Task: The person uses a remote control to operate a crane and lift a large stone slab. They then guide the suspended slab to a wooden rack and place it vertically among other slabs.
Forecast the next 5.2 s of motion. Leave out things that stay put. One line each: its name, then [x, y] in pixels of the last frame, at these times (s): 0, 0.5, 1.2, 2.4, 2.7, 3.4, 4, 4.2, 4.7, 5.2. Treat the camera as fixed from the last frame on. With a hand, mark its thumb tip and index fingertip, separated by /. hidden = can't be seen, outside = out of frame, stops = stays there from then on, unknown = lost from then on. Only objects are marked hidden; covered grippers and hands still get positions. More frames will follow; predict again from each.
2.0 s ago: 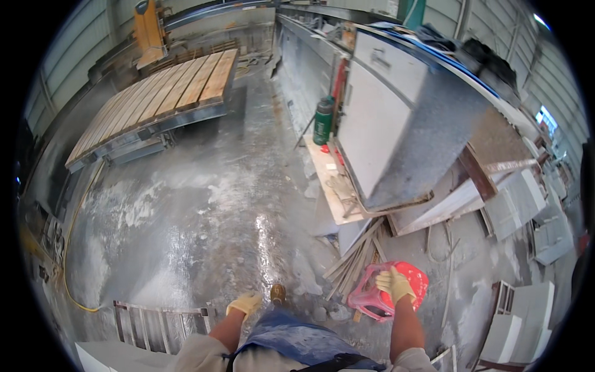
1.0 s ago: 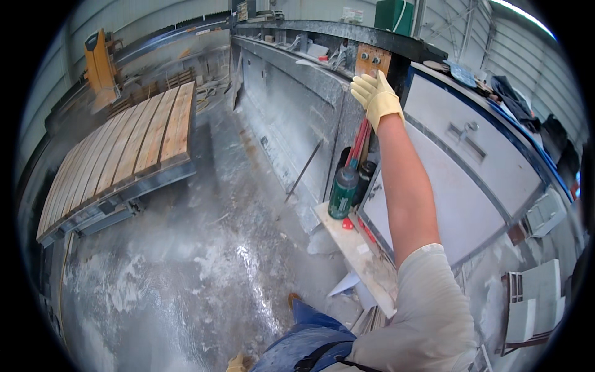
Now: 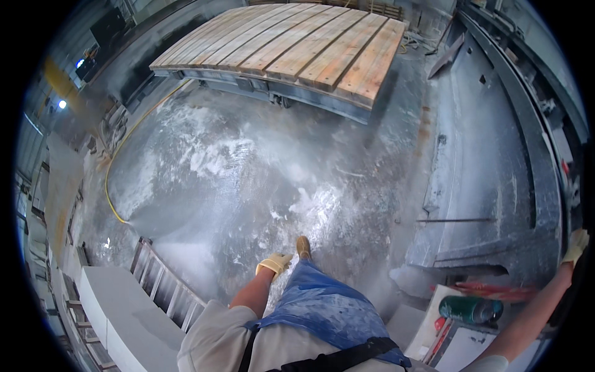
left hand: [290, 256]/[288, 262] [256, 219]/[257, 226] [225, 198]/[230, 208] [167, 117]/[170, 127] [161, 115]/[165, 121] [137, 127]/[140, 131] [123, 123]/[126, 126] [124, 123]/[126, 126] [126, 109]/[128, 111] [123, 116]/[126, 118]

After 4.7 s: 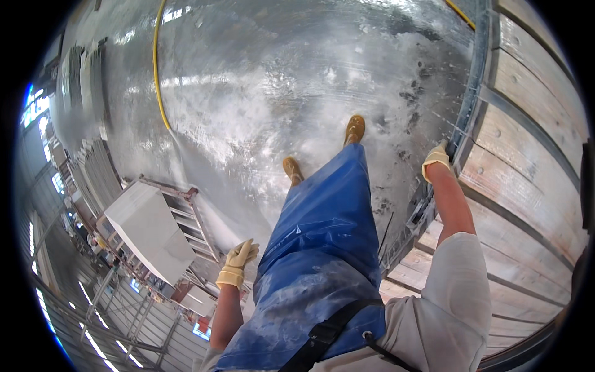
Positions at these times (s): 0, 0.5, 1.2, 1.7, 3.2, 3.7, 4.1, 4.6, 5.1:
left hand: [248, 242]/[253, 241] [235, 217]/[242, 216] [196, 184]/[205, 185] [135, 138]/[148, 135] [88, 30]/[94, 33] unknown
right hand: [430, 165]/[433, 161] [426, 197]/[429, 190] [358, 182]/[368, 174] [220, 33]/[241, 23] unknown

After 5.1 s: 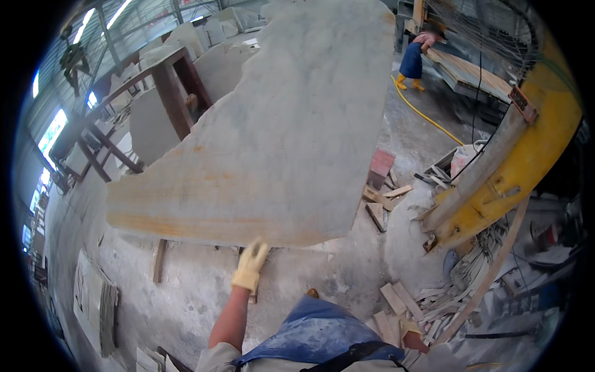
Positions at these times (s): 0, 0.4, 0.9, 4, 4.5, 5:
large grey stone slab with rust streaks: [284, 158] [284, 158] [261, 119] [307, 129] [300, 129] [306, 129]
left hand: [267, 248]/[260, 239] [247, 68]/[238, 59] [260, 46]/[245, 48] [262, 54]/[259, 65] [266, 48]/[266, 62] [267, 48]/[268, 63]
right hand: [400, 320]/[404, 318] [398, 265]/[395, 254] [369, 146]/[364, 137] unknown

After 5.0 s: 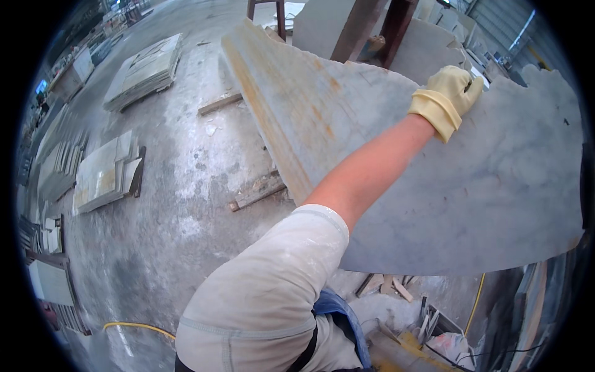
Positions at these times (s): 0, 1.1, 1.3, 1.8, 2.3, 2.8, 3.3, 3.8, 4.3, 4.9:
orange crane remote control: hidden [422, 298] [421, 287] [407, 292] [423, 303] [399, 274] [395, 271] [391, 272] [388, 280] [388, 273]
large grey stone slab with rust streaks: [418, 181] [394, 187] [398, 186] [404, 188] [403, 184] [394, 174] [413, 192] [398, 155] stops
left hand: [479, 83]/[463, 95] [479, 87]/[466, 101] [476, 86]/[463, 100] [477, 90]/[467, 102] [482, 90]/[469, 101] [484, 84]/[458, 91] [481, 70]/[459, 76] [478, 79]/[450, 88] [478, 80]/[459, 91] [477, 81]/[459, 91]

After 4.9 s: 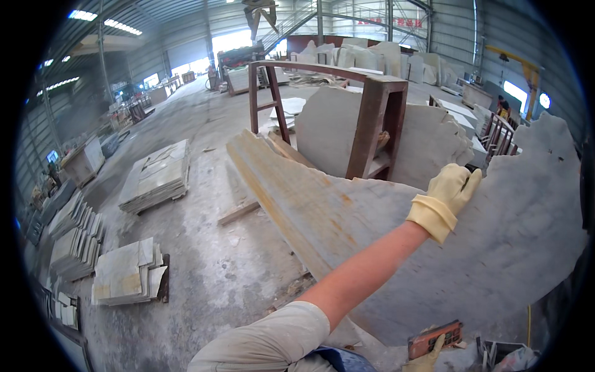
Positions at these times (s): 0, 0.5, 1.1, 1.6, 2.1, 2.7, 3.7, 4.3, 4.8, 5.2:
orange crane remote control: [435, 340] [429, 341] [406, 337] [428, 328] [427, 327] [429, 327] [503, 274] [482, 180] [481, 183] [488, 181]
large grey stone slab with rust streaks: [428, 256] [425, 261] [423, 265] [428, 269] [425, 269] [425, 262] [437, 261] [410, 266] [411, 259] [392, 254]
left hand: [478, 174]/[465, 186] [478, 174]/[466, 186] [476, 174]/[466, 184] [477, 175]/[466, 185] [477, 175]/[467, 185] [477, 175]/[466, 185] [480, 176]/[463, 191] [488, 187]/[487, 166] [478, 187]/[479, 179] [457, 187]/[447, 179]
right hand: [417, 346]/[440, 331] [417, 343]/[431, 332] [403, 345]/[402, 337] [424, 333]/[428, 319] [423, 333]/[429, 318] [425, 330]/[427, 314] [508, 281]/[506, 248] [470, 170]/[481, 167] [473, 178]/[485, 168] [479, 169]/[485, 165]

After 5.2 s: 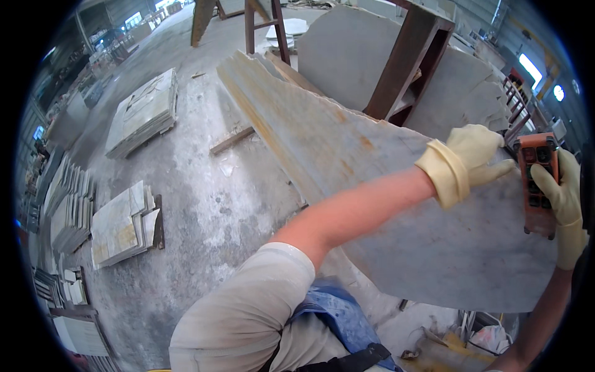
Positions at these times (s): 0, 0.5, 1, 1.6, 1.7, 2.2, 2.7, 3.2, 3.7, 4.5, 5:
orange crane remote control: [538, 183] [546, 189] [519, 160] [467, 163] [466, 165] [460, 172] stops
large grey stone slab with rust streaks: [423, 223] [396, 217] [402, 211] [409, 202] [410, 209] [403, 188] [380, 170] [384, 173] [384, 168] [389, 159] [389, 158]
metal slab lifting clamp: [223, 11] [223, 11] [223, 11] [223, 11] [223, 11] [223, 11] [197, 26] [247, 24] [273, 32] [300, 51] [294, 61]
left hand: [506, 171]/[494, 155] [466, 185]/[452, 168] [466, 182]/[454, 174] [470, 174]/[467, 166] [470, 178]/[473, 166] [433, 153]/[440, 129] outside outside outside outside [294, 25]/[281, 8]
right hand: [537, 169]/[538, 162] [543, 168]/[547, 161] [521, 132]/[519, 133] [468, 137]/[463, 149] [466, 141]/[462, 156] [455, 156]/[460, 164] [459, 149]/[461, 157] [463, 155]/[465, 161] [461, 154]/[464, 160] [459, 162]/[469, 157] [459, 164]/[469, 156]

